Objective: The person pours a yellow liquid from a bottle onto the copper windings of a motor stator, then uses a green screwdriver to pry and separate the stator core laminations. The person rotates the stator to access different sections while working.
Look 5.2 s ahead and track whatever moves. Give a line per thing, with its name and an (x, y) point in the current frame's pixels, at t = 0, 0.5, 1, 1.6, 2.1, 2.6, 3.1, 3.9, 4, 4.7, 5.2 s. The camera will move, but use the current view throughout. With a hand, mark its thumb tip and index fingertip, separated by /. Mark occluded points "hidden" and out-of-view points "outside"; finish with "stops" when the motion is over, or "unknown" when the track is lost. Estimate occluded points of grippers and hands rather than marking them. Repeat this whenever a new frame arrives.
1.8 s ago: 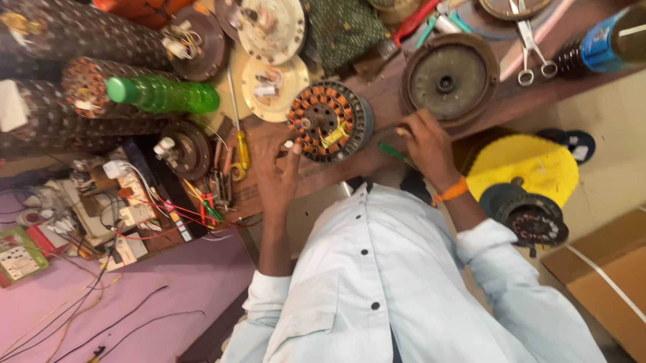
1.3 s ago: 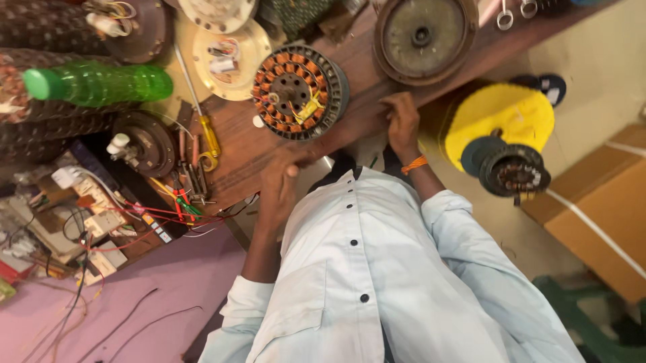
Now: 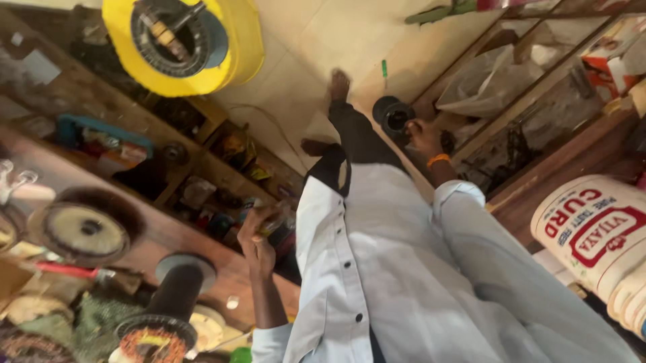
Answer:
green-handled screwdriver: (385, 73) (385, 73) (364, 63) (245, 32) (138, 167) (155, 196) (160, 195) (150, 202) (145, 196) (158, 178) (160, 186)
copper-wound motor stator with shaft: (153, 345) (153, 345) (153, 345) (153, 345) (153, 345) (153, 345) (135, 321) (127, 329) stops
left hand: (256, 239)/(271, 210) (282, 177)/(293, 184) (299, 161)/(305, 160) (263, 284)/(260, 241) (225, 309)/(229, 289) (205, 297)/(212, 284) (173, 291)/(170, 304) (157, 293)/(154, 300) stops
right hand: (391, 103)/(389, 105) (380, 29)/(379, 34) (334, 31)/(346, 25) (225, 83)/(213, 66) (100, 222)/(98, 214) (101, 258)/(103, 242) (111, 258)/(108, 247) (106, 266)/(105, 261) (94, 258)/(95, 254) (104, 236)/(108, 232) (109, 254)/(109, 246)

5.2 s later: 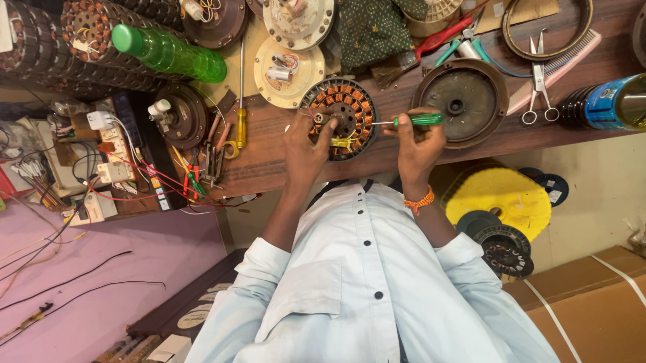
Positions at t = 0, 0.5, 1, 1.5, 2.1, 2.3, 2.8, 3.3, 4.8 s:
green-handled screwdriver: (408, 121) (404, 88) (431, 120) (411, 118) (402, 112) (411, 99) (415, 86) (408, 89) (454, 99)
left hand: (333, 122)/(328, 112) (337, 120)/(330, 114) (336, 123)/(329, 114) (334, 123)/(327, 114) (336, 122)/(329, 113) (336, 122)/(330, 114) (336, 122)/(329, 114) (336, 122)/(329, 112) (293, 103)/(297, 95)
right hand: (404, 114)/(409, 112) (406, 81)/(409, 78) (434, 111)/(438, 110) (409, 111)/(411, 111) (397, 107)/(404, 108) (403, 91)/(407, 91) (418, 77)/(417, 78) (401, 85)/(403, 86) (400, 114)/(402, 87)

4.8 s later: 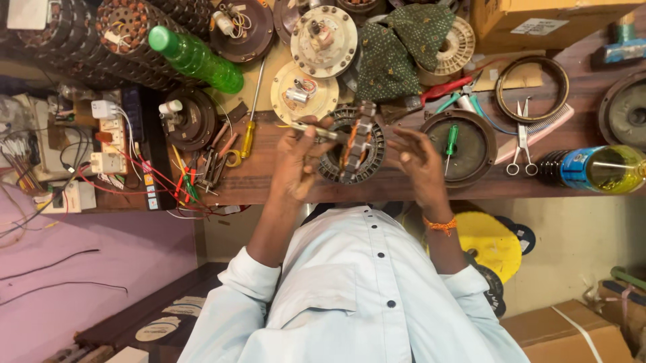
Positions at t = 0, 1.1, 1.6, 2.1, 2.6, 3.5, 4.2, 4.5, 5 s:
green-handled screwdriver: (450, 147) (450, 147) (450, 147) (450, 147) (450, 147) (477, 149) (426, 180) (409, 183) (396, 186)
copper-wound motor stator with shaft: (357, 141) (374, 155) (363, 147) (352, 143) (352, 160) (354, 168) (354, 174) (352, 174) (351, 179)
left hand: (311, 129)/(315, 122) (335, 133)/(340, 124) (339, 179)/(320, 137) (351, 160)/(335, 138) (342, 168)/(345, 148) (352, 175)/(344, 141) (358, 198)/(351, 162) (360, 197)/(346, 157) (362, 201)/(356, 164)
right hand: (405, 153)/(407, 130) (368, 187)/(411, 116) (389, 142)/(388, 118) (374, 159)/(386, 132) (445, 162)/(464, 149) (463, 149)/(469, 146) (434, 195)/(439, 182) (412, 202)/(431, 178) (396, 206)/(413, 179)

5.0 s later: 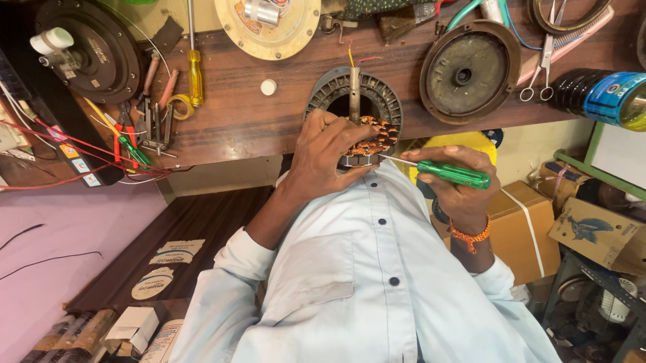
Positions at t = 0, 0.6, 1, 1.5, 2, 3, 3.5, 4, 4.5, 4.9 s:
green-handled screwdriver: (434, 169) (430, 174) (420, 177) (413, 146) (423, 137) (424, 142) (407, 142) (399, 124) (412, 135) (460, 129)
copper-wound motor stator with shaft: (361, 144) (362, 145) (361, 145) (359, 144) (356, 140) (358, 141) (360, 140) (359, 133) (357, 134) (348, 134)
left hand: (375, 167)/(369, 128) (373, 168)/(374, 138) (372, 168)/(379, 137) (373, 166)/(377, 137) (371, 159)/(377, 128) (367, 156)/(355, 107) (367, 158)/(367, 131) (368, 152)/(365, 126) (368, 151)/(353, 88) (346, 149)/(305, 77)
right hand: (419, 175)/(445, 148) (417, 172)/(425, 158) (395, 175)/(403, 155) (391, 148)/(395, 141) (394, 139)/(404, 131) (397, 141)/(412, 130) (384, 138)/(394, 128) (377, 130)/(382, 114) (391, 133)/(400, 121) (439, 133)/(444, 124)

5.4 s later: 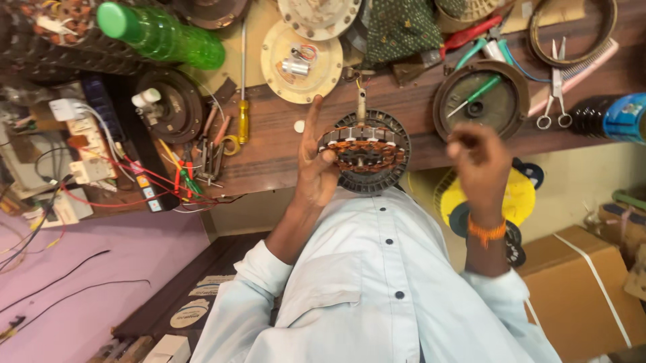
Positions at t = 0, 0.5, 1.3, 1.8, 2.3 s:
copper-wound motor stator with shaft: (361, 147) (389, 151) (540, 167) (403, 143) (392, 134)
left hand: (336, 158)/(314, 100) (390, 180)/(346, 137) (331, 152)/(328, 130) (313, 125)/(285, 106) (272, 141)/(262, 127)
right hand: (449, 147)/(458, 132) (473, 163)/(411, 95) (622, 190)/(555, 131) (387, 170)/(402, 100) (378, 164)/(373, 103)

